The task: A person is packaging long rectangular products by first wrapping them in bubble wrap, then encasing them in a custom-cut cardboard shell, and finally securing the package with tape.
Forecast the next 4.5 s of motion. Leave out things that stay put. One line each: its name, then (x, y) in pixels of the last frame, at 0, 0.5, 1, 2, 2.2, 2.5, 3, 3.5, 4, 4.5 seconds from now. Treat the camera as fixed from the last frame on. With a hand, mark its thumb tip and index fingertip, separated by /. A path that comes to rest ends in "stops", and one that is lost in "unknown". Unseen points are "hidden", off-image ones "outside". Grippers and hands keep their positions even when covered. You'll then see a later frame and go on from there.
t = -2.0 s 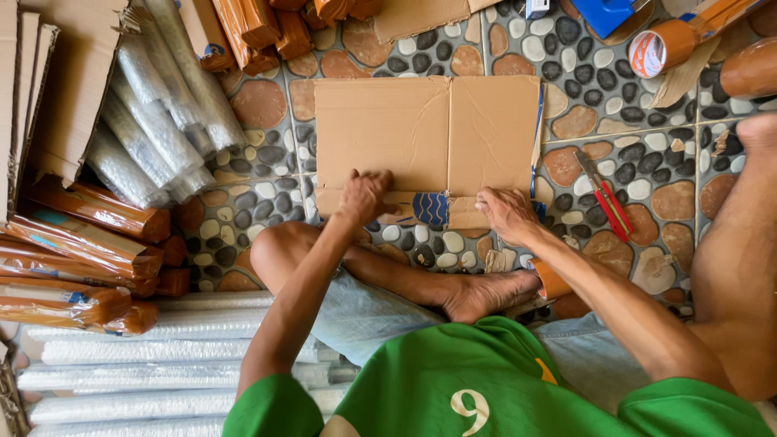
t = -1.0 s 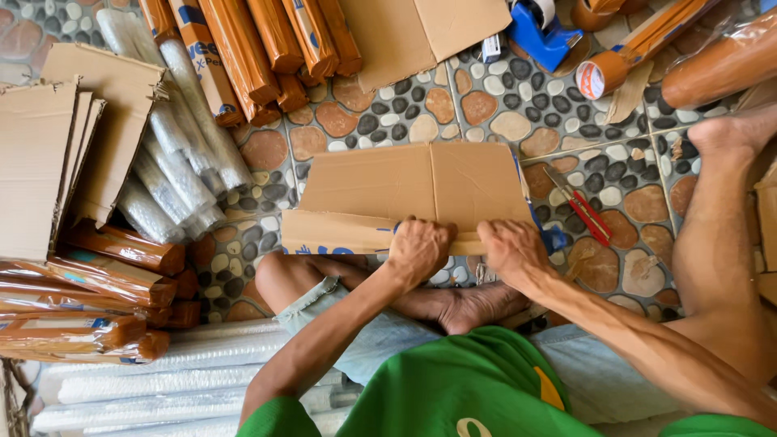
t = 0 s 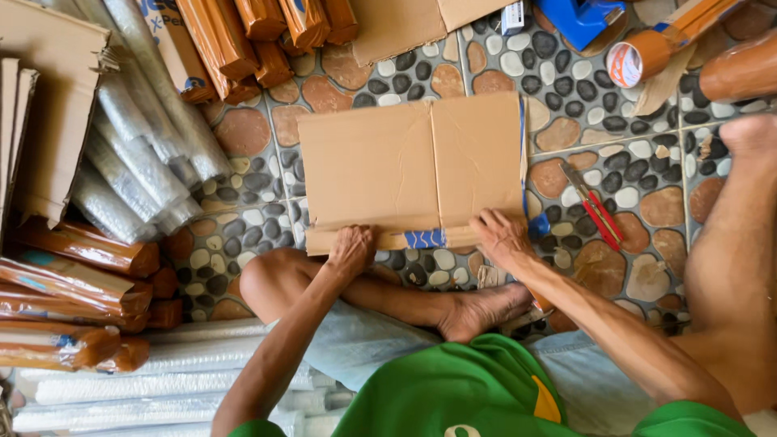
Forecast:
cardboard sheet with blue print: (415, 172) (414, 165) (423, 250) (429, 226) (420, 248) (420, 252) (419, 259) (416, 254) (411, 239) (415, 219)
left hand: (374, 243)/(376, 240) (386, 253)/(384, 238) (401, 289)/(377, 241) (426, 222)/(378, 211) (421, 212)/(387, 221) (414, 270)/(408, 215) (400, 295)/(401, 237) (405, 282)/(394, 242) (384, 269)/(374, 236) (398, 250)/(387, 216)
right hand: (481, 247)/(476, 230) (467, 242)/(479, 228) (493, 291)/(482, 242) (457, 231)/(499, 216) (451, 234)/(482, 227) (433, 228)/(465, 234) (457, 301)/(458, 241) (459, 291)/(447, 236) (470, 271)/(456, 231) (462, 253)/(469, 211)

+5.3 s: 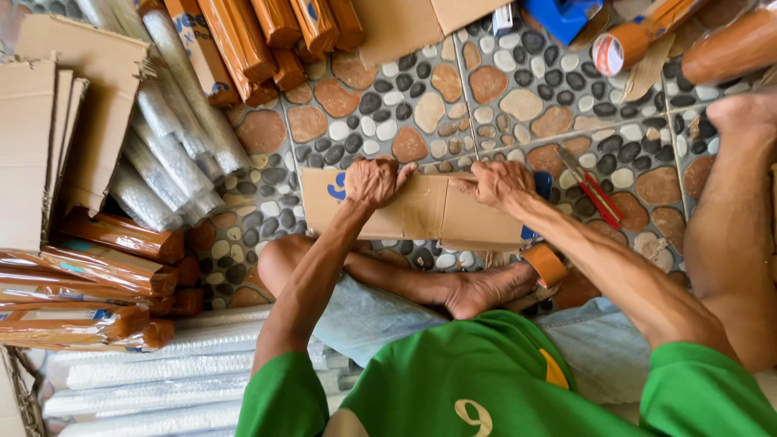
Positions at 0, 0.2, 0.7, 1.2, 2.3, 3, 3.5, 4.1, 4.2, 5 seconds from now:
cardboard sheet with blue print: (425, 209) (424, 208) (427, 214) (430, 209) (428, 195) (430, 200) (435, 190) (442, 160) stops
long bubble-wrapped product: hidden hidden hidden hidden hidden hidden hidden (238, 357) (168, 395) (442, 199)
left hand: (415, 176)/(389, 187) (413, 172)/(392, 186) (420, 183)/(406, 182) (386, 214)/(388, 179) (389, 132)/(387, 131) (383, 153)/(382, 143) (257, 247)/(206, 258) (220, 387)/(186, 400) (180, 405)/(166, 387) (402, 213)/(418, 191)
right hand: (454, 194)/(483, 189) (452, 191)/(480, 187) (425, 179)/(444, 197) (454, 230)/(445, 185) (455, 130)/(460, 132) (467, 154)/(470, 155) (462, 272)/(436, 226) (445, 236)/(440, 222) (447, 237)/(440, 223) (474, 239)/(478, 236)

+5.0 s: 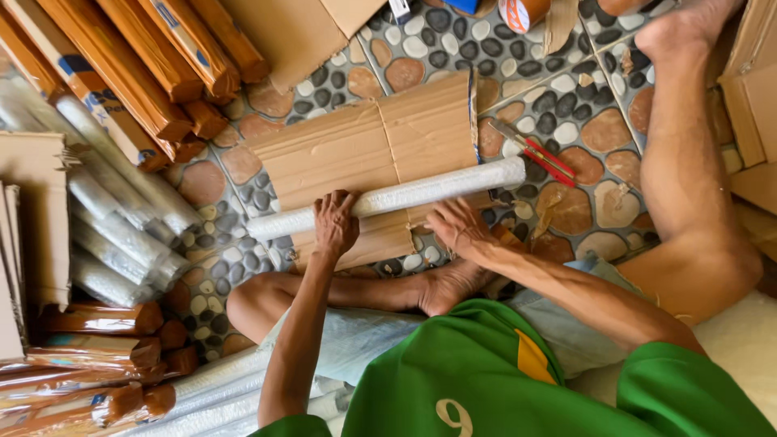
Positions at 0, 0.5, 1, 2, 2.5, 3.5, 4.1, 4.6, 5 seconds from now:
cardboard sheet with blue print: (370, 164) (366, 169) (375, 162) (374, 161) (386, 190) (373, 188) (364, 173) stops
long bubble-wrapped product: (388, 199) (377, 198) (383, 199) (384, 190) (391, 220) (376, 198) (364, 173) stops
brown packing tape roll: (505, 240) (505, 240) (505, 240) (505, 240) (505, 240) (505, 240) (505, 240) (505, 240) (502, 214)
left hand: (353, 224)/(362, 198) (364, 224)/(361, 197) (364, 258)/(363, 233) (388, 211)/(362, 176) (396, 248)/(369, 218) (394, 217)/(366, 190) (376, 204)/(346, 163) (379, 201)/(353, 173) (385, 198)/(356, 170)
right hand: (426, 232)/(430, 228) (414, 187)/(421, 170) (410, 193)/(419, 181) (417, 203)/(416, 167) (426, 240)/(427, 205) (425, 202)/(411, 166) (402, 183)/(395, 131) (404, 186)/(408, 142) (500, 215)/(512, 215)

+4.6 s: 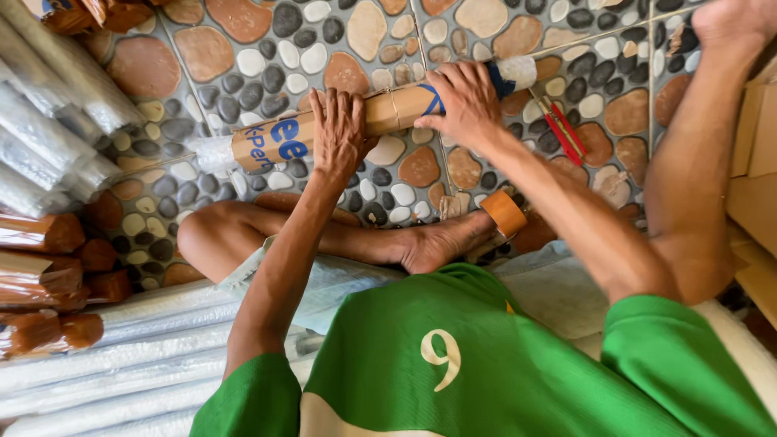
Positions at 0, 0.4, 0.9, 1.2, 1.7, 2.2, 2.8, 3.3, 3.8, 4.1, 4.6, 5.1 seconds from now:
brown packing tape roll: (503, 212) (514, 184) (398, 163) (394, 161) (395, 161) (394, 159) (390, 167) (393, 162) (402, 171) (409, 146) (409, 134) (389, 112)
left hand: (378, 141)/(356, 101) (385, 139)/(361, 98) (379, 140)/(373, 107) (373, 133)/(372, 103) (372, 132)/(372, 102) (373, 133)/(372, 103) (378, 134)/(372, 101) (374, 131)/(371, 101) (392, 149)/(376, 108) (421, 160)/(374, 111) (409, 142)/(371, 105) (404, 136)/(366, 103)
right hand: (415, 130)/(429, 78) (511, 184)/(519, 185) (408, 178)/(421, 144) (407, 175)/(394, 141) (406, 168)/(397, 139) (408, 169)/(400, 139) (406, 173)/(386, 149) (413, 168)/(413, 167) (427, 204)/(432, 210) (376, 107)/(386, 97) (358, 111)/(367, 94) (373, 124)/(407, 113)

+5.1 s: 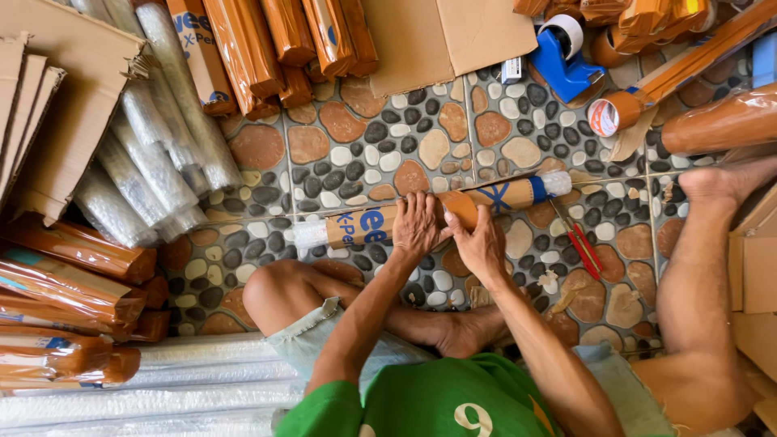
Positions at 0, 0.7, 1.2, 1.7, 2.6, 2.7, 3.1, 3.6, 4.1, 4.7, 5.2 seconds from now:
cardboard sheet with blue print: (437, 212) (544, 272) (494, 244) (406, 249) (430, 242) (434, 236) (666, 308) (335, 204) (332, 234) (406, 271) (454, 254)
long bubble-wrapped product: (433, 212) (544, 272) (494, 244) (406, 249) (428, 242) (431, 236) hidden hidden hidden hidden hidden
brown packing tape roll: (459, 212) hidden hidden (430, 284) (538, 249) (552, 248) (688, 351) (471, 272) (460, 262) (593, 304) (518, 284)
left hand: (458, 233)/(431, 204) (519, 304)/(537, 254) (497, 287)/(480, 233) (416, 256)/(410, 233) (529, 261)/(526, 242) (536, 268)/(530, 252) (727, 303)/(668, 255) (253, 147)/(260, 140) (232, 185)/(221, 170) (488, 321)/(510, 276) (451, 306)/(425, 177)
right hand: (444, 220)/(467, 216) (537, 247)/(518, 231) (474, 279)/(479, 291) (432, 313)/(439, 301) (528, 255)/(532, 260) (545, 265)/(549, 268) (670, 344)/(675, 356) (463, 303)/(472, 284) (450, 271)/(471, 274) (558, 316)/(593, 318) (498, 279)/(489, 282)

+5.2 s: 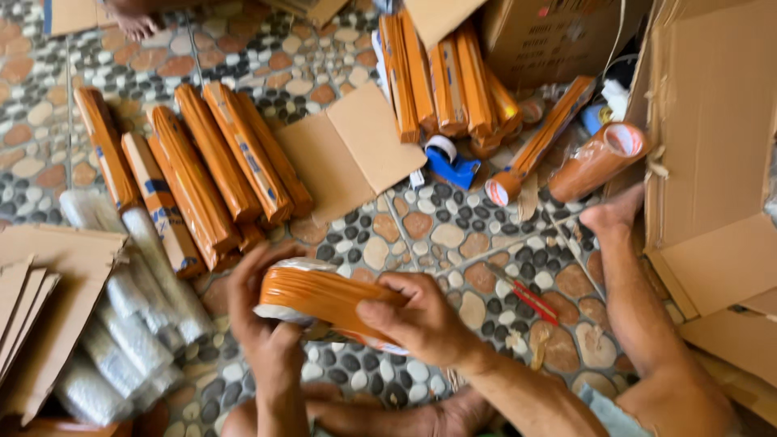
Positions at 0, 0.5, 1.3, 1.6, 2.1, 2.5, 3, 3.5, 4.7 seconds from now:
cardboard sheet with blue print: (310, 306) (265, 310) (323, 319) (354, 284) (261, 320) (278, 343) (318, 330) (320, 302) (338, 352)
brown packing tape roll: (386, 322) (433, 331) (475, 317) (456, 232) (432, 347) (416, 360) (493, 345) (358, 288) (468, 332)
left hand: (299, 337)/(287, 262) (146, 285)/(132, 282) (429, 348)/(436, 293) (374, 236)/(360, 185) (105, 304)/(131, 301) (227, 297)/(187, 308) (401, 354)/(413, 311) (275, 277)/(253, 232) (451, 352)/(455, 322)
right hand: (363, 319)/(370, 327) (422, 347)/(436, 340) (460, 328)/(474, 324) (454, 219)/(459, 220) (413, 362)/(442, 359) (407, 362)/(431, 368) (472, 359)/(481, 357) (329, 282)/(349, 298) (456, 339)/(471, 337)

